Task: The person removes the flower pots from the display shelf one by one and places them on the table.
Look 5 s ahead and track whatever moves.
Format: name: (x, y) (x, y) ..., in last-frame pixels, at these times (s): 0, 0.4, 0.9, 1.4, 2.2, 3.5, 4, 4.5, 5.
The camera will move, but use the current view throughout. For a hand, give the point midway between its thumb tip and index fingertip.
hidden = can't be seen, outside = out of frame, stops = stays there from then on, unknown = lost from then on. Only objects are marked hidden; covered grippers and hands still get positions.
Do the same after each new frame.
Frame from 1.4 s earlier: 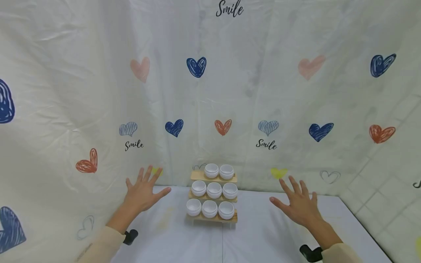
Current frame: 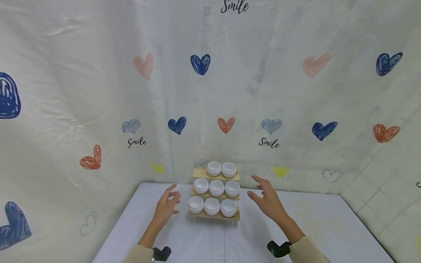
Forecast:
left hand: (183, 189) (189, 191) (194, 190) (196, 189) stops
right hand: (256, 185) (252, 178) (248, 173) (245, 170) (241, 169) (234, 169) (234, 169) (238, 169) (242, 168)

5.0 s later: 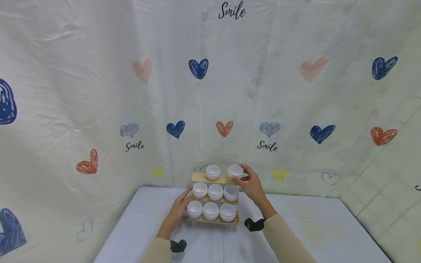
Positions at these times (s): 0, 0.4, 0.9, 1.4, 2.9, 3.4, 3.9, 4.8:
small white flower pot: (236, 172) (239, 174) (244, 177) (248, 181) (255, 196) stops
right hand: (240, 172) (244, 174) (249, 178) (253, 181) (260, 197) stops

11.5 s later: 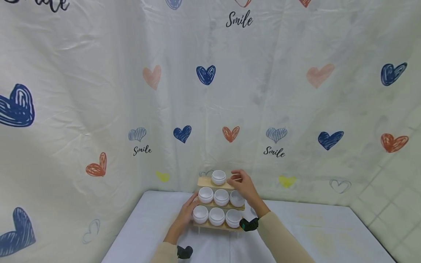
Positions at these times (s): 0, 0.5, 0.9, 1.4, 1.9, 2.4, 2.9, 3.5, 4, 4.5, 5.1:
right hand: (235, 177) (232, 175) (229, 174) (226, 176) (225, 178) (224, 179) (225, 179) (226, 179) (226, 178) (228, 177) (230, 176)

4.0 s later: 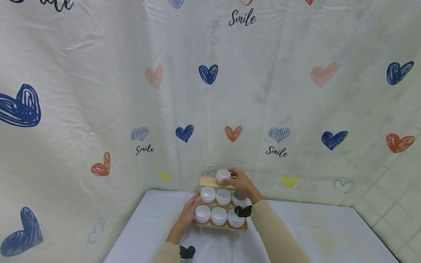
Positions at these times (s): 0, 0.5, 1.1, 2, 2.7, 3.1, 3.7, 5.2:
small white flower pot: (224, 176) (225, 175) (227, 175) (230, 173) (239, 175) (242, 178) (246, 180) (266, 190)
right hand: (229, 178) (230, 177) (232, 175) (235, 173) (244, 176) (246, 178) (251, 180) (271, 190)

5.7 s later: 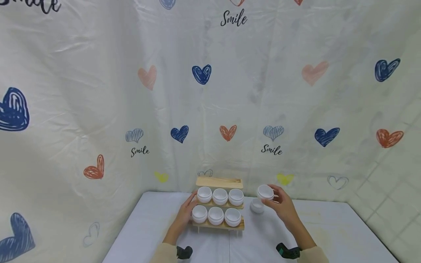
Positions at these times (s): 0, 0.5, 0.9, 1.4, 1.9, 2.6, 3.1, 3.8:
small white flower pot: (266, 193) (269, 197) (272, 200) (272, 202) (272, 204) stops
right hand: (270, 192) (274, 197) (276, 200) (278, 202) (277, 205) (280, 205) stops

